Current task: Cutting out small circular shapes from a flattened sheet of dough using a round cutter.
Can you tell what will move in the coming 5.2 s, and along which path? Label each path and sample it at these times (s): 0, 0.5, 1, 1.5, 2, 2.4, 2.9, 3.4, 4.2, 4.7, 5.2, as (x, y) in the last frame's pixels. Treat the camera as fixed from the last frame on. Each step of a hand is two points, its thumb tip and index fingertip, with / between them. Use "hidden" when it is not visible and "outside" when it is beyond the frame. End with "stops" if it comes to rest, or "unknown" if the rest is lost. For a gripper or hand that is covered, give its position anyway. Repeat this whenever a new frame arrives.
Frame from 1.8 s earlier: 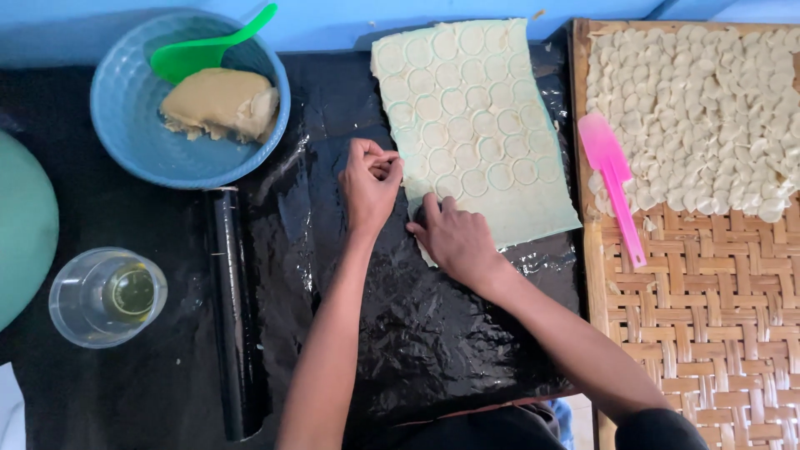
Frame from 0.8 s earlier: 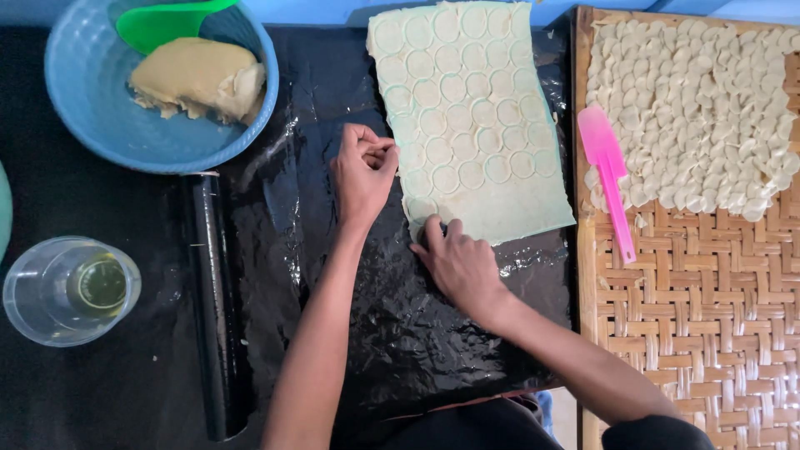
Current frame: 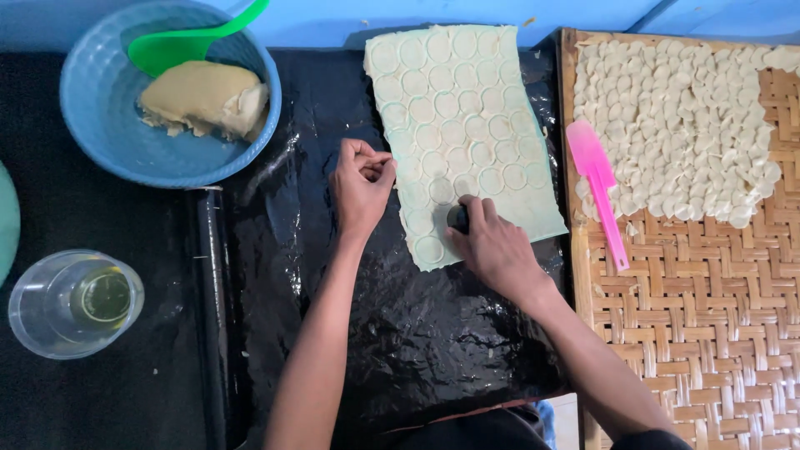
small dark round cutter: (459, 216) (443, 216) (444, 215) (459, 208) (455, 242) (451, 240) (480, 221) (472, 211) (471, 213) (484, 238) (472, 241)
right hand: (450, 231)/(469, 201) (431, 221)/(463, 212) (428, 229)/(450, 205) (443, 223)/(467, 208) (442, 256)/(462, 232) (438, 256)/(457, 226) (466, 231)/(486, 212) (455, 224)/(480, 205) (460, 218)/(482, 200) (475, 252)/(491, 223) (462, 249)/(491, 228)

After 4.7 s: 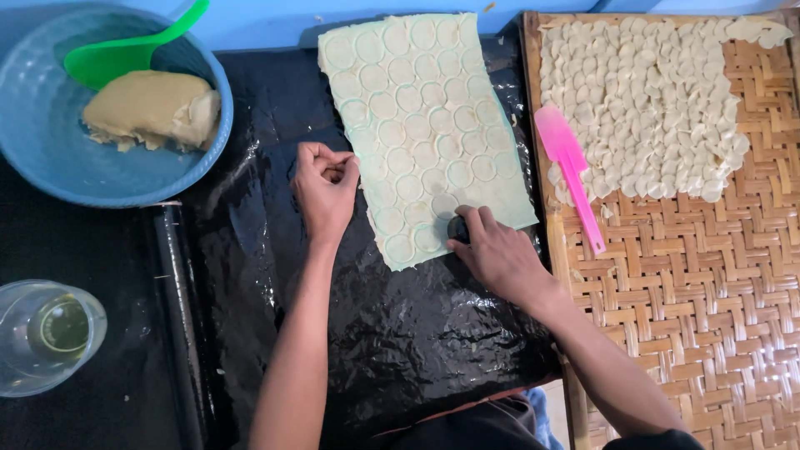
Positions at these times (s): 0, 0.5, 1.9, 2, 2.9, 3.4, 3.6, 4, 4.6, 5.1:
small dark round cutter: (458, 229) (447, 233) (455, 199) (456, 199) (480, 197) (465, 227) (460, 227) (460, 225) (488, 193) (480, 197)
right hand: (449, 244)/(464, 213) (438, 242)/(465, 218) (442, 213)/(465, 191) (443, 209)/(472, 196) (468, 203)/(490, 182) (449, 238)/(476, 220) (453, 235)/(475, 212) (448, 241)/(467, 217) (477, 206)/(499, 182) (466, 210)/(489, 191)

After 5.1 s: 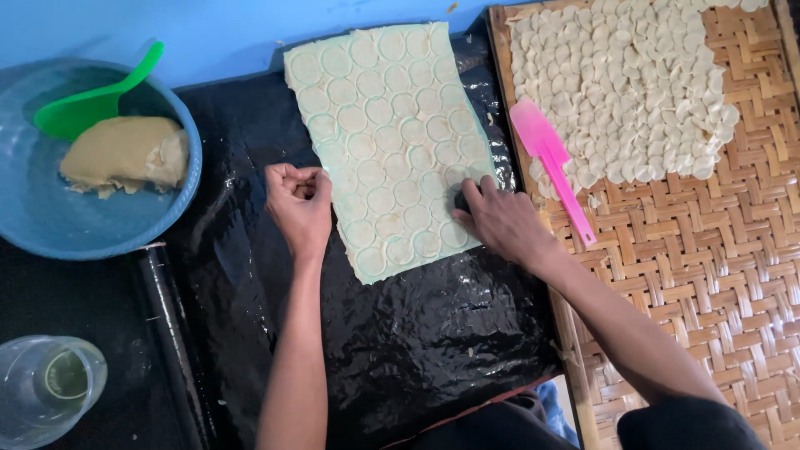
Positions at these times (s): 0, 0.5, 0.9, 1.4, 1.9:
small dark round cutter: (464, 200) (493, 201) (477, 224) (508, 201) (494, 196)
right hand: (451, 215)/(472, 192) (479, 210)/(501, 187) (467, 234)/(496, 220) (492, 213)/(517, 200) (486, 210)/(505, 185)

